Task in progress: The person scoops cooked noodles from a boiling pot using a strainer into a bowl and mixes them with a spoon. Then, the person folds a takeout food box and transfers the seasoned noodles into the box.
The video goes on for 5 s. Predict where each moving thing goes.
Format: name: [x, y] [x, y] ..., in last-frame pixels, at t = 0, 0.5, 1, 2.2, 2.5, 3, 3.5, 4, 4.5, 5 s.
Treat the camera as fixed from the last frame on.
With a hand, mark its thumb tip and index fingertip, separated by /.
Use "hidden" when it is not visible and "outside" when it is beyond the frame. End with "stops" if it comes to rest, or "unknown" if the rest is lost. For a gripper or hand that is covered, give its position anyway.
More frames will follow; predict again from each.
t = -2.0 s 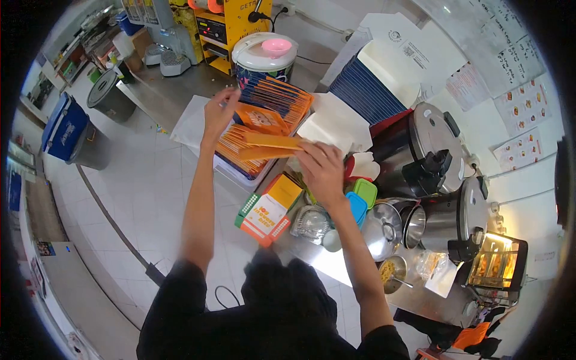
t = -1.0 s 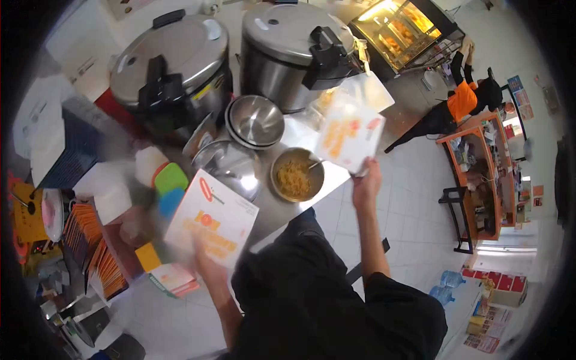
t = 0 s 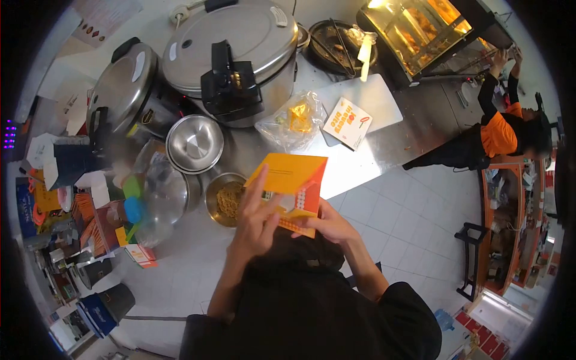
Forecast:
orange and white takeout box: [288, 191] [277, 184] [272, 191] [297, 198] [288, 198] [288, 187] [313, 161] [315, 161] [308, 160] [299, 164]
metal spoon: [254, 190] [254, 190] [254, 190] [254, 190] [254, 190] [254, 190] [254, 190] [254, 190] [254, 190] [241, 185]
left hand: [283, 213]/[283, 188] [241, 179]/[237, 176] [227, 189]/[224, 182] [246, 206]/[268, 181] [249, 209]/[263, 176] [266, 198]/[262, 167] [299, 184]/[286, 161] [297, 184]/[294, 162] [253, 212]/[244, 203] [217, 217]/[214, 217]
right hand: [300, 220]/[290, 201] [311, 163]/[318, 151] [295, 185]/[325, 156] [336, 161]/[323, 146] [317, 167]/[318, 157] [308, 201]/[312, 169] [343, 171]/[346, 161] [333, 185]/[329, 160] [296, 180]/[298, 175] [245, 186]/[244, 188]

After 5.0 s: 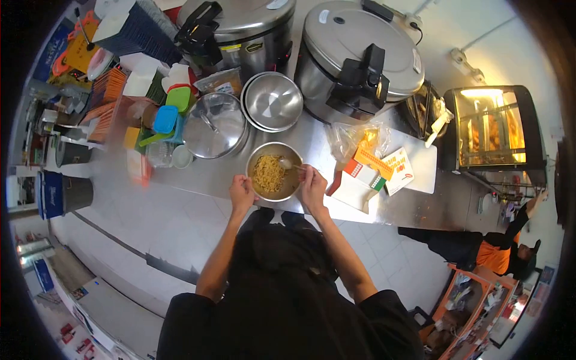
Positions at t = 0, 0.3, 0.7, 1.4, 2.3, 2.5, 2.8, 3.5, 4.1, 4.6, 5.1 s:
steel mixing bowl: [275, 171] [284, 169] [290, 168] [291, 170] [292, 171] [294, 171] [292, 170] [290, 171] [293, 169] [292, 169] [288, 166]
metal spoon: [292, 166] [296, 176] [301, 177] [308, 177] [319, 174] [308, 176] [306, 174] [299, 173] [302, 177] [308, 174] [312, 172]
seasoned yellow noodles: [267, 173] [273, 171] [282, 170] [285, 169] [291, 172] [285, 172] [285, 172] [283, 170] [283, 170] [286, 172] [282, 164]
left hand: [251, 179]/[247, 178] [257, 176]/[253, 175] [264, 169]/[260, 167] [266, 173]/[263, 170] [268, 174]/[263, 171] [270, 173]/[265, 170] [265, 173]/[262, 171] [266, 176]/[264, 169] [270, 178]/[265, 165] [270, 177]/[265, 166] [263, 179]/[262, 164]
right hand: [304, 169]/[299, 170] [315, 171]/[302, 174] [314, 183]/[313, 180] [328, 177]/[317, 178] [332, 176]/[324, 179] [327, 174]/[316, 175] [336, 175]/[322, 176] [318, 171]/[305, 172] [317, 170]/[305, 175] [323, 173]/[313, 176] [331, 171]/[317, 171]

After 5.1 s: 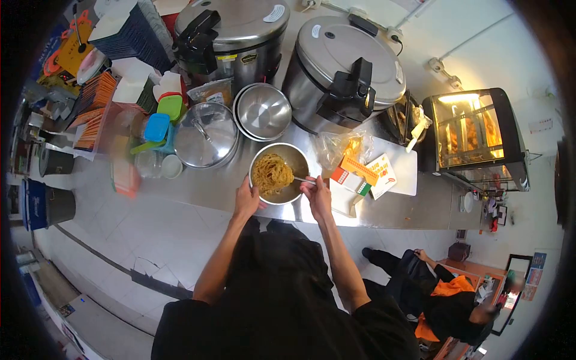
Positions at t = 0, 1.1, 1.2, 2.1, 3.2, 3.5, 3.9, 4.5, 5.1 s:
steel mixing bowl: [279, 174] [285, 176] [284, 176] [290, 179] stops
metal spoon: [301, 179] [339, 177] [338, 175] [325, 173] [354, 171] [349, 169] [340, 169] [337, 169] [315, 178]
seasoned yellow noodles: [272, 173] [305, 172] [304, 170] [303, 175] [321, 179] [318, 177] [310, 180] [308, 179] [293, 187]
left hand: [256, 187]/[254, 173] [265, 185]/[265, 173] [266, 184]/[265, 172] [274, 195]/[269, 182] [277, 198]/[270, 186] stops
right hand: [321, 177]/[307, 178] [364, 175]/[347, 177] [360, 173]/[342, 175] [350, 168]/[333, 172] [382, 162]/[363, 168] [376, 163]/[355, 168] [365, 164]/[346, 167] [365, 161]/[347, 165] [337, 170]/[324, 175]

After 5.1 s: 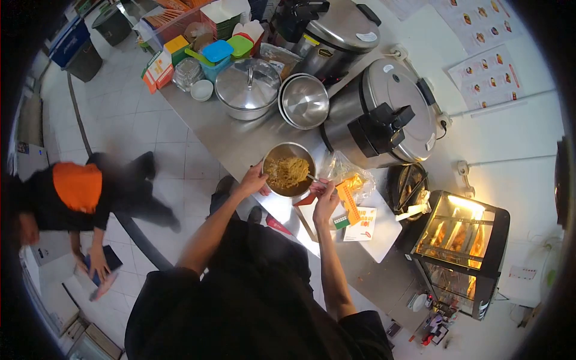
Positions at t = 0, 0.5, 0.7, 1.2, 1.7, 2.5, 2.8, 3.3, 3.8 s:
metal spoon: [311, 177] [306, 178] [304, 180] [305, 181] [321, 175] [319, 177] [297, 177] [304, 179] [360, 190]
seasoned yellow noodles: [288, 172] [292, 166] [285, 170] [282, 168] [290, 169] [295, 167] [287, 171] [284, 168] [319, 175]
left hand: [266, 175]/[267, 158] [266, 176]/[266, 157] [266, 176]/[267, 158] [265, 174]/[266, 158] [266, 174]/[266, 156] [268, 172]/[269, 156] [269, 173]/[272, 156] [270, 171]/[271, 154] [278, 174]/[284, 155]
right hand: [334, 182]/[320, 181] [317, 187]/[314, 182] [312, 185]/[310, 182] [326, 182]/[314, 182] [347, 178]/[332, 179] [341, 182]/[330, 180] [313, 182]/[305, 181] [326, 183]/[314, 181] [387, 195]/[370, 194]

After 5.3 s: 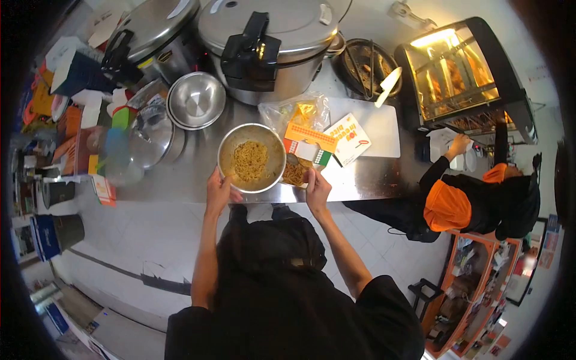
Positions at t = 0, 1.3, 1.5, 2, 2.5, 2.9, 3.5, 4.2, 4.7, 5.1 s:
orange and white takeout box: [305, 157] [305, 157] [305, 157] [296, 162] [324, 178] [367, 171] [462, 168] stops
orange and white takeout box: [348, 139] [348, 139] [348, 139] [348, 139] [348, 139] [345, 140] [308, 158] [282, 183] [301, 196] [310, 197]
steel mixing bowl: [252, 158] [225, 156] stops
metal spoon: [304, 169] [275, 174] [238, 165] stops
seasoned yellow noodles: [249, 161] [228, 159] stops
left hand: [230, 176]/[229, 164] [217, 178]/[216, 178] [208, 179]/[208, 179] [260, 192]/[256, 186] [296, 173]/[293, 168] [336, 151]/[342, 141] [284, 164]/[291, 163] [264, 188]/[256, 164] [270, 194]/[266, 167] [288, 189]/[291, 182]
right hand: [311, 172]/[307, 171] [298, 178]/[289, 177] [266, 176]/[265, 175] [325, 179]/[328, 179] [359, 191]/[357, 188] [395, 188]/[394, 187] [319, 183]/[340, 162] [301, 203]/[305, 190] [347, 190]/[353, 176] [346, 185]/[350, 172]

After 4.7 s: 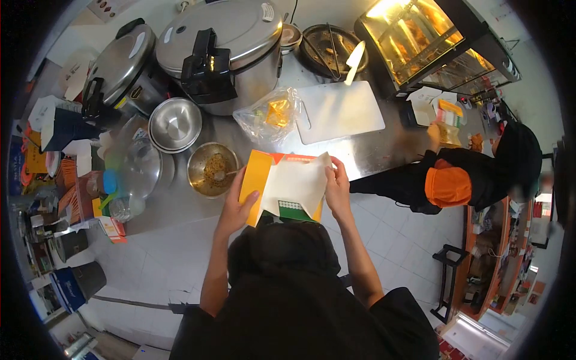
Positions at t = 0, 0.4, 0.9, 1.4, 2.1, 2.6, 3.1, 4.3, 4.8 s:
orange and white takeout box: [286, 187] [294, 186] [291, 170] [296, 174] [278, 170] [301, 150] [297, 152] [277, 152] [277, 152]
steel mixing bowl: [213, 169] [213, 169] [213, 169] [213, 169] [213, 169] [213, 169] [213, 169] [205, 176] [199, 173]
metal spoon: [229, 174] [229, 174] [229, 174] [229, 174] [229, 174] [229, 174] [229, 174] [215, 179] [210, 172]
seasoned yellow noodles: [215, 168] [215, 168] [215, 168] [215, 168] [215, 168] [215, 168] [215, 168] [202, 183] [195, 177]
left hand: [255, 192]/[246, 168] [271, 183]/[272, 175] [250, 174]/[257, 146] [253, 182]/[251, 153] [260, 178]/[249, 154] [273, 170]/[264, 150] [271, 165]/[266, 147] [184, 195]/[179, 193] [176, 195]/[171, 193]
right hand: [329, 170]/[332, 156] [325, 165]/[327, 152] [325, 162]/[325, 150] [326, 160]/[316, 160] [301, 156]/[302, 154] [309, 172]/[319, 158] [323, 158]/[326, 144] [223, 190]/[218, 182] [218, 184]/[211, 175]

